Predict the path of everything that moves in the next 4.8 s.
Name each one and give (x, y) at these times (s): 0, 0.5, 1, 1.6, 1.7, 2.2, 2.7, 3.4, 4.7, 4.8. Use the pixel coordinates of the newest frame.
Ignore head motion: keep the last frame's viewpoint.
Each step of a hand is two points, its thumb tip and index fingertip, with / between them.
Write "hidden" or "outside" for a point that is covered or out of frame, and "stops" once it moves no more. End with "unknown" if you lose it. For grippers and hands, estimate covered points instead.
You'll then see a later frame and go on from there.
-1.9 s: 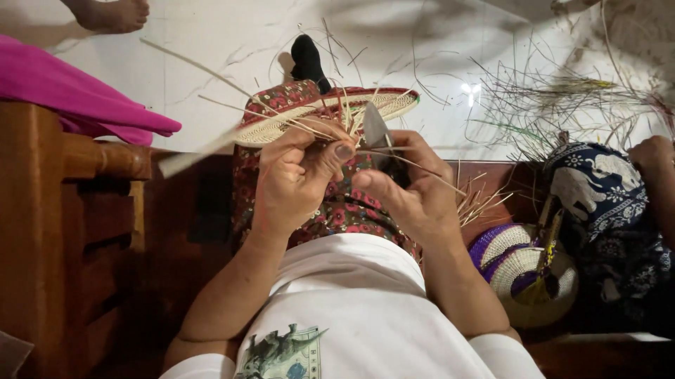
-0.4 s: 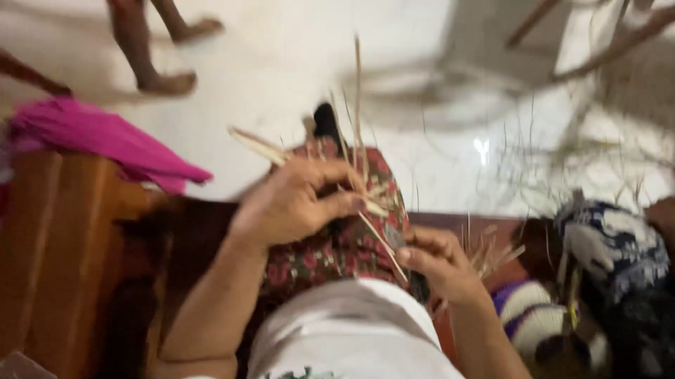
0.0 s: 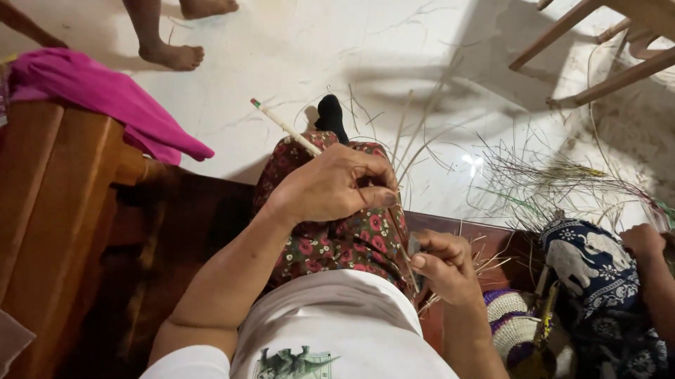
round woven straw fan: (316, 153) (304, 145) (313, 147) (321, 150) (321, 151) (321, 153) (316, 153) (330, 156) (321, 151) (319, 152)
small knife with black handle: (415, 258) (459, 266) (459, 224) (427, 202) (430, 203) (420, 220) (473, 295) (439, 206) (486, 271) (508, 267)
left hand: (394, 198)/(393, 199) (384, 161)/(380, 164) (386, 161)/(385, 161) (383, 159)/(374, 164) (384, 160)/(375, 165) (382, 168)/(373, 169) (391, 163)/(382, 167) (406, 172)/(399, 169) (395, 166)/(386, 172) (395, 165)/(382, 175)
right hand: (408, 263)/(404, 263) (459, 276)/(455, 275) (441, 236)/(445, 227) (415, 226)/(413, 207) (424, 225)/(420, 207) (416, 224)/(408, 230) (461, 296)/(449, 297) (440, 221)/(430, 215) (477, 277)/(454, 270) (499, 272)/(482, 275)

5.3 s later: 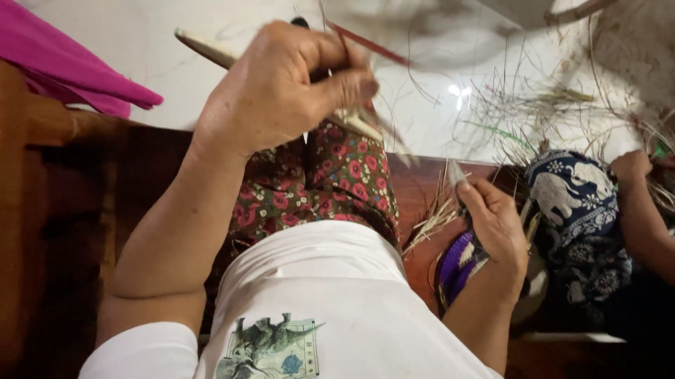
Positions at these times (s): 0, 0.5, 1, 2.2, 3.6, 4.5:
round woven straw fan: (280, 86) (278, 71) (317, 95) (326, 104) (342, 105) (338, 87)
small knife with black handle: (459, 181) (422, 137) (428, 189) (563, 298) (431, 201) (464, 204)
left hand: (379, 84)/(369, 94) (396, 164)/(380, 171) (377, 205)/(362, 212) (369, 198)/(362, 200) (378, 196)/(370, 196) (353, 154)/(359, 166)
right hand: (462, 186)/(456, 201) (401, 172)/(410, 154) (424, 197)/(440, 217) (538, 277)/(525, 289) (430, 211)/(446, 225) (462, 209)/(456, 213)

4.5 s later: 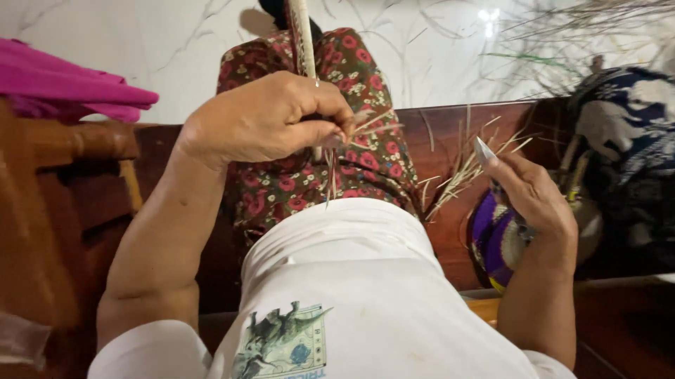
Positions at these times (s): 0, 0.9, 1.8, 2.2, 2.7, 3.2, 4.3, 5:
round woven straw fan: (304, 55) (253, 55) (264, 70) (280, 67) (303, 65) (332, 60) (376, 70) (380, 73)
small knife with black handle: (488, 158) (286, 151) (308, 124) (321, 126) (339, 130) (366, 133) (405, 144) (420, 147)
left hand: (337, 130)/(346, 142) (223, 123)/(227, 120) (277, 149)/(279, 146) (294, 149)/(297, 145) (323, 154)/(322, 150) (358, 151)/(356, 146) (402, 165)/(413, 162) (423, 166)/(431, 162)
right hand: (486, 165)/(480, 169) (292, 148)/(287, 157) (300, 146)/(301, 152) (320, 146)/(318, 148) (333, 144)/(331, 143) (364, 146)/(361, 152) (408, 160)/(403, 165) (422, 162)/(417, 171)

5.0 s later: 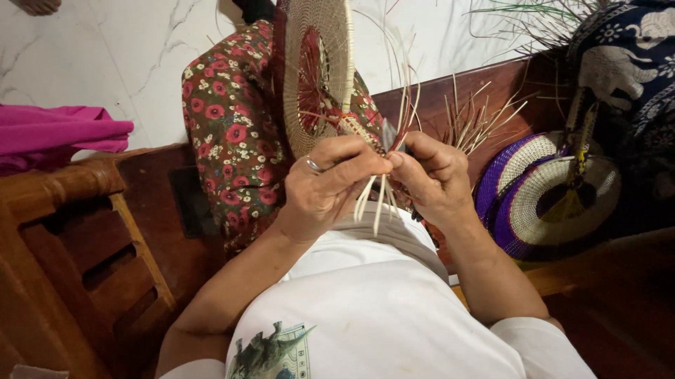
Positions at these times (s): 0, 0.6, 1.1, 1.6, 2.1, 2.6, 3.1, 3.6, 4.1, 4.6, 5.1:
round woven straw fan: (314, 76) (321, 67) (207, 91) (161, 115) (151, 114) (135, 127) (131, 129) (105, 150) (43, 151) (26, 151) (21, 80)
small knife with black handle: (390, 140) (437, 150) (454, 155) (397, 125) (226, 157) (218, 168) (214, 160) (235, 159) (378, 79) (162, 172) (189, 173)
left hand: (382, 171)/(391, 165) (380, 152)/(390, 147) (183, 190)/(202, 180) (85, 208)/(88, 201) (81, 255)/(94, 252) (57, 259)/(73, 256) (81, 267)/(107, 259) (97, 279)/(136, 254) outside outside outside/(65, 287)
right hand: (395, 156)/(392, 165) (435, 146)/(426, 160) (448, 146)/(458, 177) (402, 132)/(407, 148) (230, 164)/(253, 174) (217, 171)/(248, 181) (201, 176)/(243, 177) (244, 156)/(248, 161) (379, 76)/(376, 79) (174, 178)/(185, 184) (197, 182)/(206, 185)

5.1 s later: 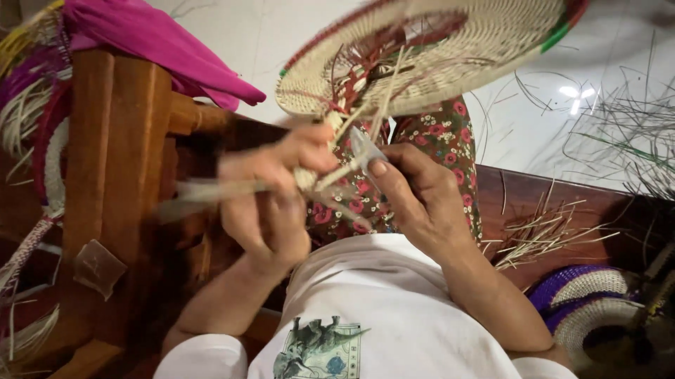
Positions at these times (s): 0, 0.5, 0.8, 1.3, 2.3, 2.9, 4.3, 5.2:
round woven straw fan: (406, 53) (408, 59) (390, 57) (403, 64) (426, 70) (440, 80) (419, 91) (437, 116)
small knife with black handle: (369, 155) (389, 174) (388, 185) (387, 177) (406, 188) (416, 186) (487, 175) (452, 170)
left hand: (285, 190)/(296, 192) (337, 261)/(334, 248) (346, 263)/(342, 253) (343, 261)/(345, 250) (374, 256)/(373, 248) (397, 251)/(398, 240) (405, 251)/(395, 256) (398, 261)/(398, 267)
right hand: (378, 164)/(370, 169) (398, 179)/(391, 188) (393, 188)/(387, 196) (396, 180)/(394, 193) (394, 196)/(396, 187) (417, 197)/(413, 197) (489, 176)/(501, 185) (451, 172)/(461, 174)

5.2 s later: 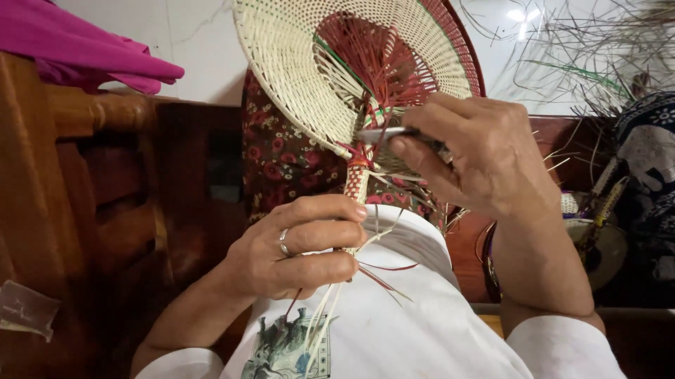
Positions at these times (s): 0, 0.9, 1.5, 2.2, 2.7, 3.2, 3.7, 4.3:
round woven straw fan: (364, 74) (360, 76) (359, 82) (347, 82) (358, 79) (319, 57) (390, 57) (362, 53)
small knife with black handle: (395, 135) (389, 153) (383, 156) (380, 158) (393, 160) (509, 124) (506, 171) (364, 156)
left hand: (348, 254)/(348, 261) (347, 260)/(354, 260) (353, 260)/(357, 256) (372, 255)/(367, 259) (385, 246)/(378, 251) (335, 242)/(338, 233) (265, 222)/(261, 213) (335, 271)/(329, 256)
right hand: (393, 138)/(406, 137) (376, 167)/(390, 153) (377, 167)/(393, 162) (382, 172)/(419, 176) (396, 172)/(439, 184) (500, 133)/(515, 165) (505, 172)/(516, 200) (369, 162)/(374, 169)

